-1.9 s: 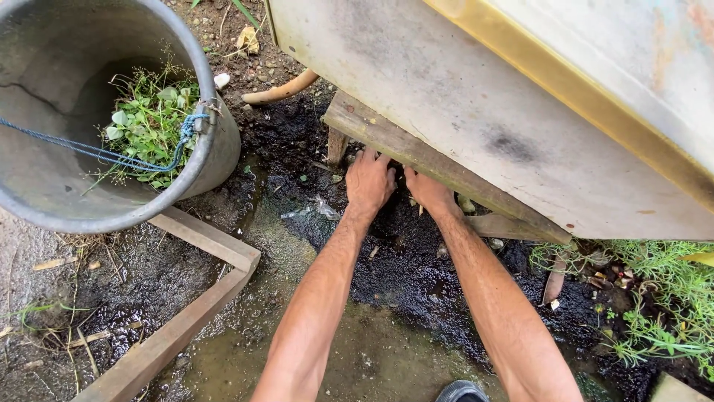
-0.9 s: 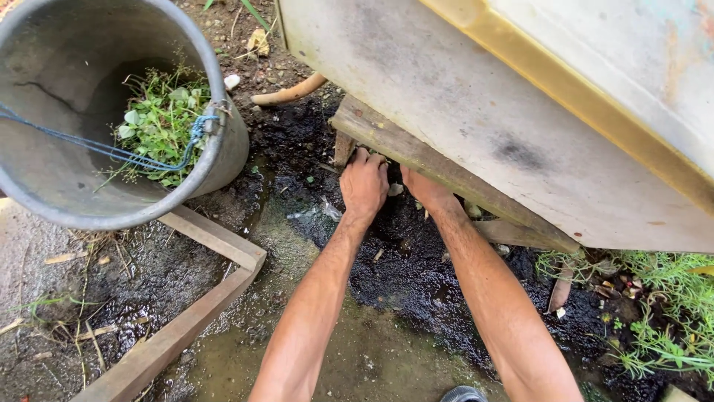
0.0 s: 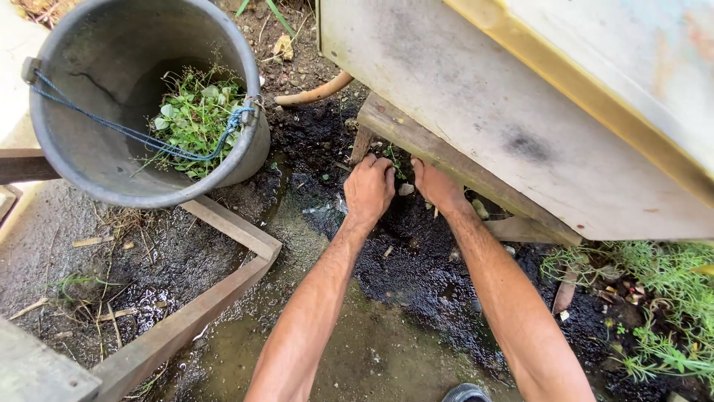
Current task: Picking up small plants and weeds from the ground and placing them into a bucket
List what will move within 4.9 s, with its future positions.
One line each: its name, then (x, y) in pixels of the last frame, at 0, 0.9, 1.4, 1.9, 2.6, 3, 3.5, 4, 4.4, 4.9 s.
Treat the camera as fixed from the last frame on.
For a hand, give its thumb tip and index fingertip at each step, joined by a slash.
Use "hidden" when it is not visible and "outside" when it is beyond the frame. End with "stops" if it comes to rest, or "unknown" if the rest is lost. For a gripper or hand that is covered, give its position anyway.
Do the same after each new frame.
left hand: (391, 169)/(390, 167) (197, 146)/(194, 146) (173, 116)/(165, 119) (177, 128)/(175, 115) (361, 187)/(359, 187) (393, 211)/(394, 199) (394, 203)/(396, 184) (397, 205)/(397, 167) (392, 205)/(390, 169) (374, 210)/(370, 177)
right hand: (410, 162)/(415, 169) (228, 130)/(221, 123) (177, 70)/(161, 66) (197, 94)/(188, 89) (378, 201)/(376, 195) (420, 207)/(421, 187) (432, 176)/(431, 156) (425, 167)/(423, 154) (424, 162)/(422, 162) (428, 161)/(426, 164)

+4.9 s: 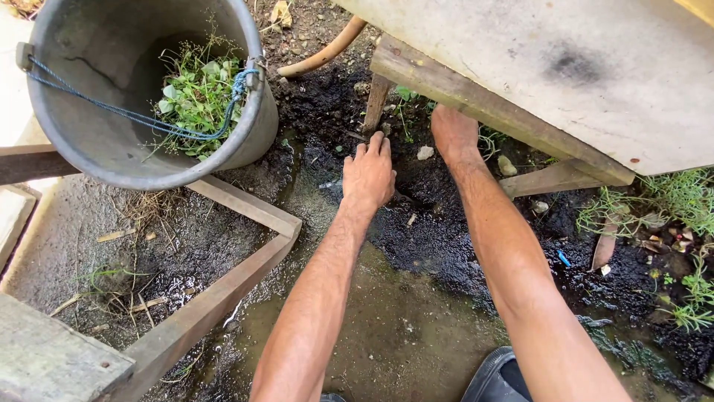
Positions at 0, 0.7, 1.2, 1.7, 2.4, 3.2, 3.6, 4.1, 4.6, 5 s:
bunch of green weed sprigs: hidden (414, 105) (414, 105) (414, 105) (414, 105) (386, 155) (339, 240) hidden outside outside
left hand: (392, 176)/(385, 143) (391, 181)/(385, 148) (404, 174)/(401, 137) (395, 175)/(392, 140) (394, 170)/(385, 143) (382, 177)/(379, 138) (368, 173)/(369, 124) (284, 25)/(303, 81) (28, 20)/(132, 43) (35, 25)/(113, 37)
right hand: (443, 121)/(442, 126) (446, 132)/(448, 128) (430, 122)/(431, 114) (418, 109)/(420, 101) (425, 117)/(425, 111) (406, 153)/(393, 155) (371, 167)/(366, 172) outside outside outside

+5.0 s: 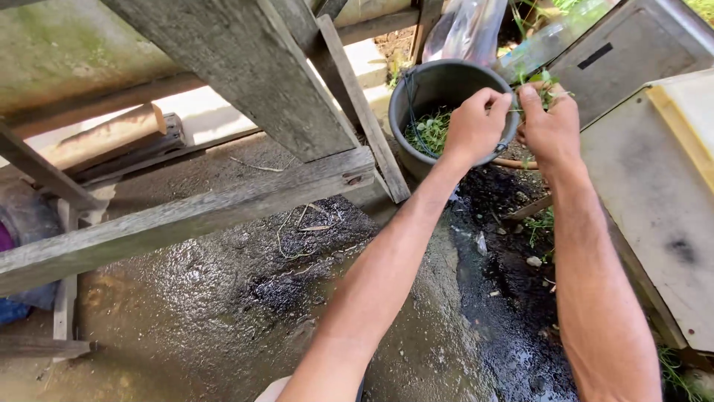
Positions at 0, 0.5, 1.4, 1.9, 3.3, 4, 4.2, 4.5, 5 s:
bunch of green weed sprigs: (535, 89) (531, 102) (548, 102) (523, 99) (548, 134) (553, 119) (542, 131) (538, 138) (536, 106)
left hand: (514, 97)/(513, 109) (510, 100)/(490, 126) (478, 46)/(483, 60) (481, 18)/(478, 25) (568, 113)/(543, 126) (541, 122)/(543, 112) (529, 129)/(519, 130) (524, 136)/(514, 137) (520, 109)/(520, 127)
right hand: (526, 83)/(521, 92) (514, 107)/(514, 134) (550, 95)/(535, 115) (537, 97)/(522, 103) (543, 124)/(534, 138) (544, 125)/(537, 135) (538, 128)/(530, 144) (539, 138)/(530, 154) (546, 111)/(534, 121)

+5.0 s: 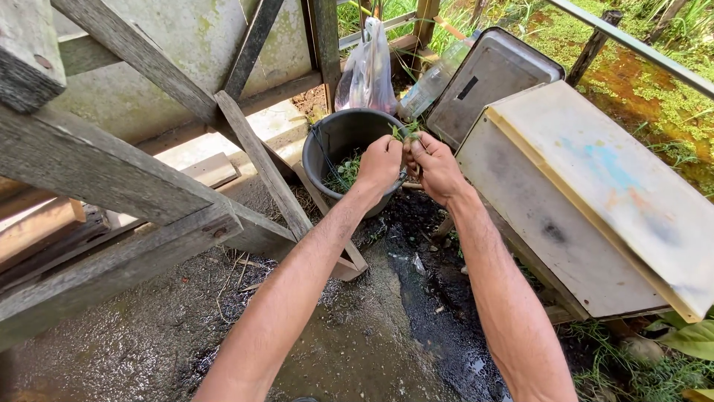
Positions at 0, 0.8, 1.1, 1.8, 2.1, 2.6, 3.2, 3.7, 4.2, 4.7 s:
bunch of green weed sprigs: (406, 136) (379, 157) (370, 162) hidden hidden hidden hidden hidden hidden hidden
broad-leaved green plant: (689, 337) (689, 337) (689, 337) (689, 337) (689, 337) (689, 337) (689, 337) (689, 337) outside outside
left hand: (393, 141)/(397, 155) (362, 165)/(358, 165) (355, 159)/(341, 147) (377, 152)/(375, 159) (433, 160)/(429, 158) (543, 263)/(522, 266) (596, 360)/(600, 351) (607, 362)/(604, 342) (631, 368)/(616, 337) (640, 368)/(634, 326)
right hand: (412, 139)/(405, 148) (392, 149)/(387, 145) (381, 149)/(386, 137) (391, 164)/(383, 161) (431, 193)/(424, 190) (557, 345)/(558, 349) (625, 352)/(615, 342) (581, 361)/(582, 355) (600, 330)/(605, 320) (646, 323)/(660, 321)

